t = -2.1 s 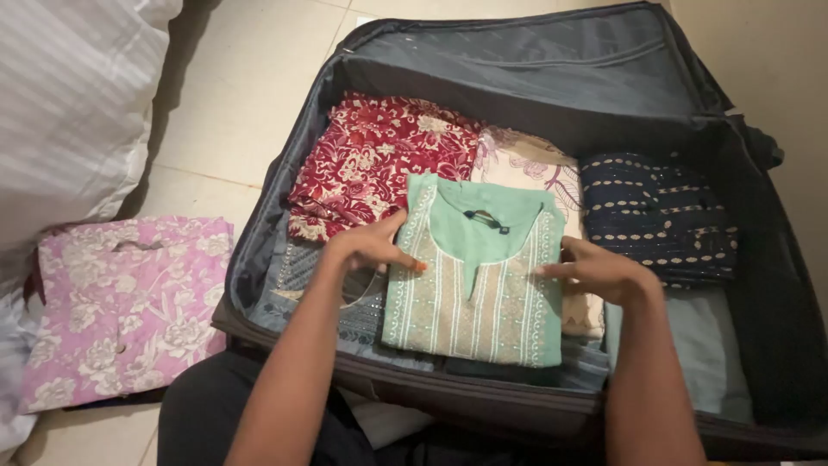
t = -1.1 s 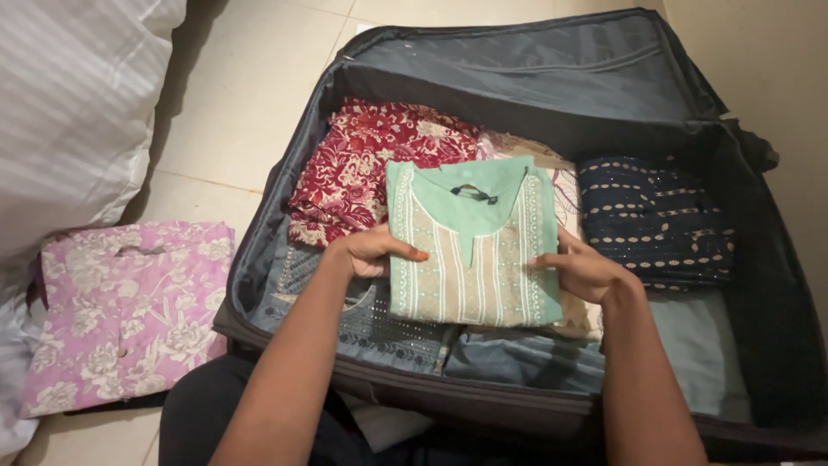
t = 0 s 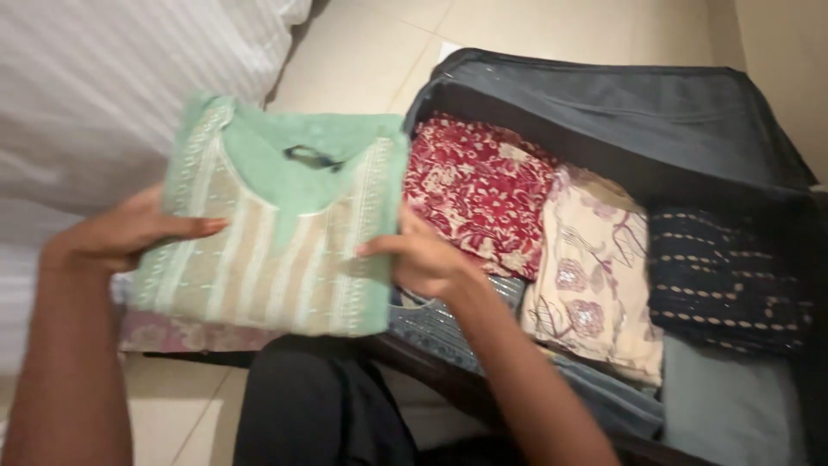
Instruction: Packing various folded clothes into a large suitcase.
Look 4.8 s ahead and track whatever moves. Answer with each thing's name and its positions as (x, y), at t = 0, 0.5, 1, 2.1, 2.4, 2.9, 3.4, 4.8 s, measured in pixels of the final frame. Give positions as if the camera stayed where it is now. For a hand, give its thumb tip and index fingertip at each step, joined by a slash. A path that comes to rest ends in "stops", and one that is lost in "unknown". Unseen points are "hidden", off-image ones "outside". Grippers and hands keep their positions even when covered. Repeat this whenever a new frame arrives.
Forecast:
mint green embroidered top: (274, 220) (180, 270) (197, 262) (217, 273) stops
cream garment with purple flowers: (595, 278) (595, 278) (595, 278) (595, 278) (586, 262) (586, 257) (550, 253) (533, 266)
left hand: (215, 226)/(210, 189) (133, 273)/(125, 241) (148, 255)/(139, 239) (528, 213)/(509, 225) (528, 264)/(512, 299) (524, 267)/(513, 293) (499, 241)/(538, 270) (465, 216)/(504, 232)
right hand: (360, 255)/(354, 186) (249, 272)/(255, 225) (252, 290)/(248, 239) (551, 292)/(573, 279) (531, 353)/(544, 281) (588, 295)/(584, 270) (532, 297)/(533, 266) (615, 304)/(597, 292)

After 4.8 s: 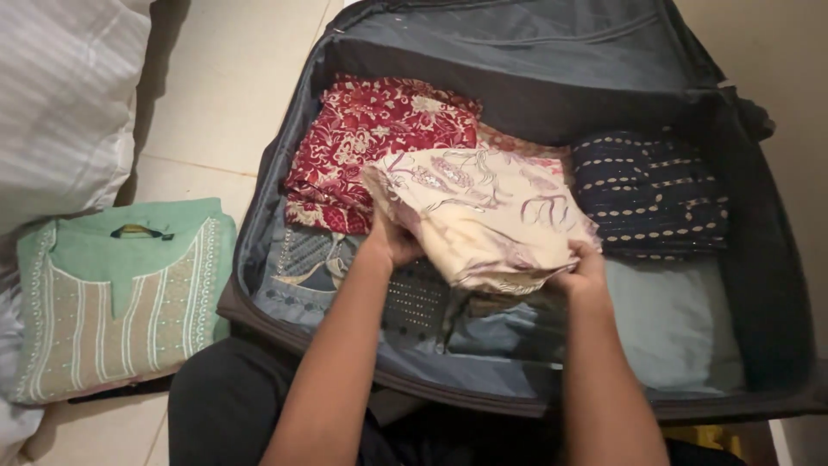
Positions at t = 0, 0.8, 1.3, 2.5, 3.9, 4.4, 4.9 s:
cream garment with purple flowers: (481, 217) (493, 208) (497, 205) (442, 207) (469, 182) (264, 209) (55, 311)
left hand: (393, 181)/(440, 190) (439, 185)/(375, 142) (442, 194)/(411, 142) (378, 177)/(364, 142) (343, 158)/(370, 149) (40, 264)/(79, 209) outside
right hand: (567, 240)/(549, 231) (577, 236)/(572, 229) (412, 207)/(436, 162) (518, 197)/(537, 182) (619, 170)/(572, 148) (430, 133)/(391, 132) (124, 175)/(124, 198)

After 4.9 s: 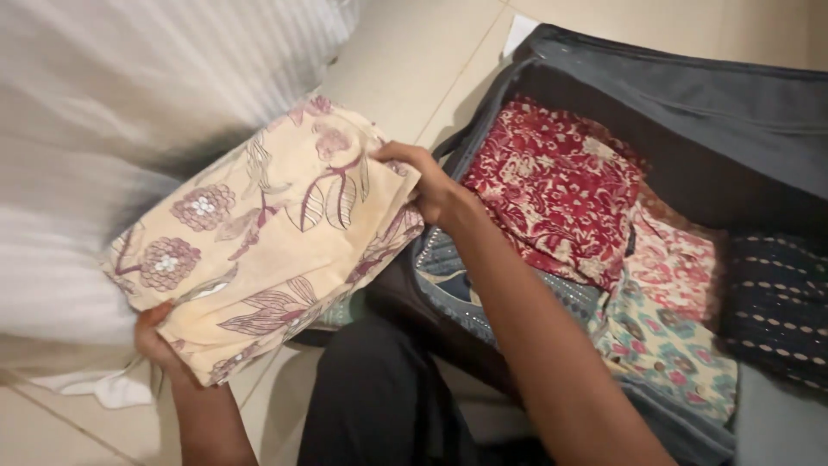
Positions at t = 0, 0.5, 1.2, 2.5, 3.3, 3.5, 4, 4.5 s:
cream garment with purple flowers: (265, 239) (266, 258) (292, 235) (290, 251) stops
red floral garment: (554, 192) (554, 192) (554, 192) (554, 194) (588, 270) (627, 275) (606, 297) (610, 286)
left hand: (189, 302)/(199, 261) (186, 323)/(190, 284) (280, 256)/(246, 233) (591, 277)/(598, 274) (513, 186)/(550, 200) (515, 192)/(549, 214) (571, 272)/(536, 217) (575, 210)/(556, 172)
right hand: (381, 150)/(359, 166) (358, 200)/(368, 164) (327, 232)/(323, 199) (634, 220)/(618, 215) (690, 298)/(666, 294) outside/(735, 290) (694, 312)/(686, 304) (664, 340)/(676, 341)

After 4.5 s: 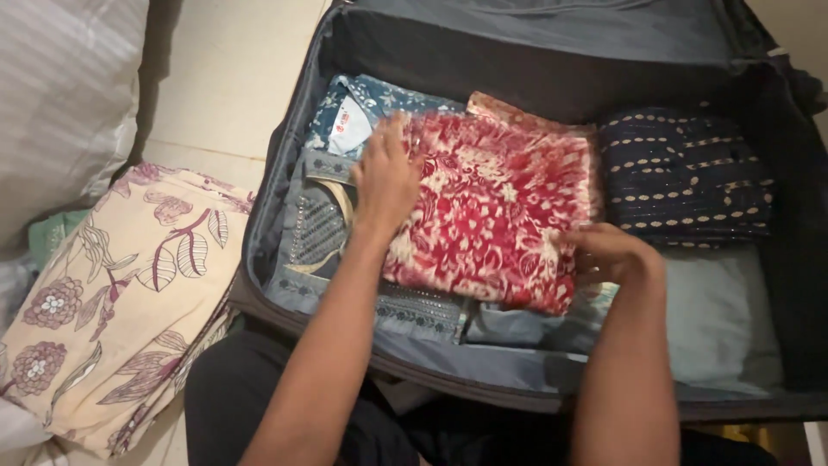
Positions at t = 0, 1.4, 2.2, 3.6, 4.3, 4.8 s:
red floral garment: (489, 211) (477, 199) (484, 208) (479, 196) stops
left hand: (423, 147)/(392, 113) (498, 187)/(483, 163) (462, 144)/(440, 110) (468, 175)/(456, 142) (441, 172)/(388, 167) (438, 175)/(388, 162)
right hand: (557, 245)/(574, 240) (512, 158)/(533, 139) (530, 157)/(558, 137) (525, 197)/(556, 179) (547, 207)/(548, 209) (544, 199)/(570, 172)

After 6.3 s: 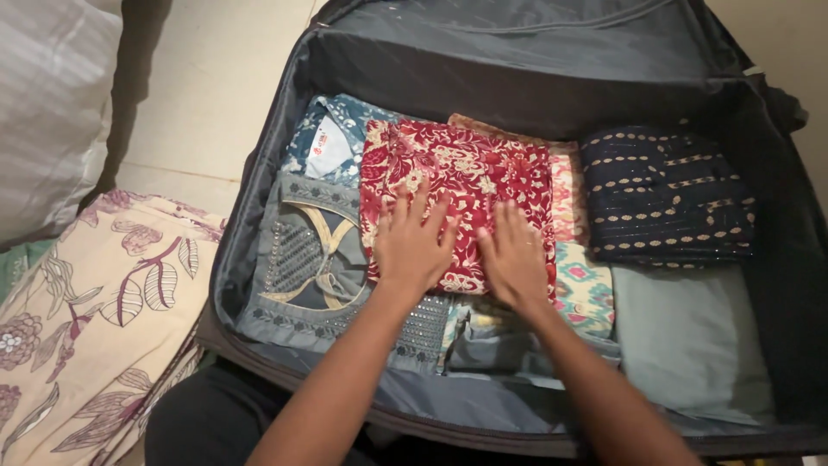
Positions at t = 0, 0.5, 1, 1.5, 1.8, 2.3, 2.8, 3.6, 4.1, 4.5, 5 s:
red floral garment: (459, 207) (458, 208) (453, 210) (467, 208) (471, 191) (416, 211) (332, 248) outside outside outside outside
left hand: (455, 220)/(445, 190) (377, 191)/(363, 203) (387, 206)/(369, 250) (408, 234)/(397, 232) (366, 166)/(383, 188) (373, 198)/(414, 183) (290, 227)/(328, 208) outside outside outside outside
right hand: (483, 231)/(504, 202) (538, 225)/(561, 220) (521, 230)/(547, 218) (541, 210)/(523, 220) (539, 211)/(520, 210) (502, 226)/(487, 226) (432, 324)/(414, 292) outside outside outside outside

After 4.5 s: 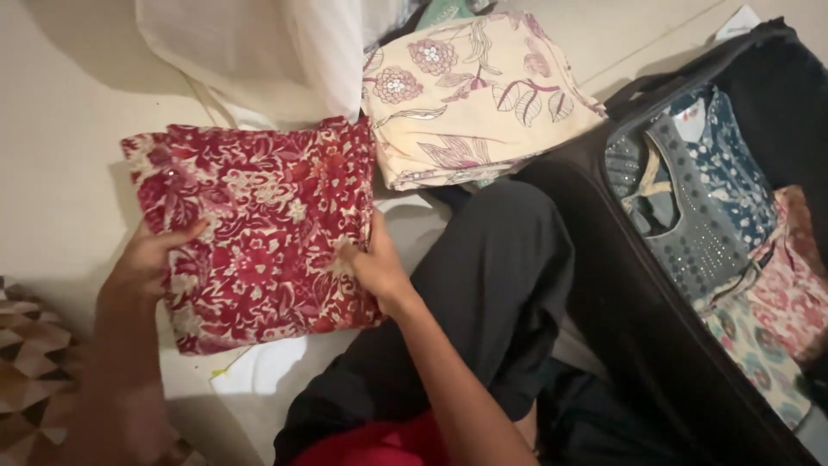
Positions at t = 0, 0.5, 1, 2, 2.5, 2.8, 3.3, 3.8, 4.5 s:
red floral garment: (261, 233) (254, 243) (275, 240) (384, 194) stops
grey sequined top: (686, 214) (686, 214) (686, 214) (641, 242) (659, 244) (749, 237) (758, 258) (727, 299) (720, 309)
left hand: (200, 225)/(191, 189) (223, 240)/(174, 204) (386, 223)/(374, 194) (751, 261)/(765, 236) (776, 246)/(797, 230) outside (727, 240)/(682, 202) (705, 279)/(675, 265) (734, 275)/(683, 269)
right hand: (340, 245)/(357, 204) (342, 274)/(340, 231) (532, 209)/(542, 179) (767, 275)/(755, 277) (761, 262)/(767, 250) outside (824, 339)/(805, 332) (782, 366)/(765, 388) (809, 344)/(773, 341)

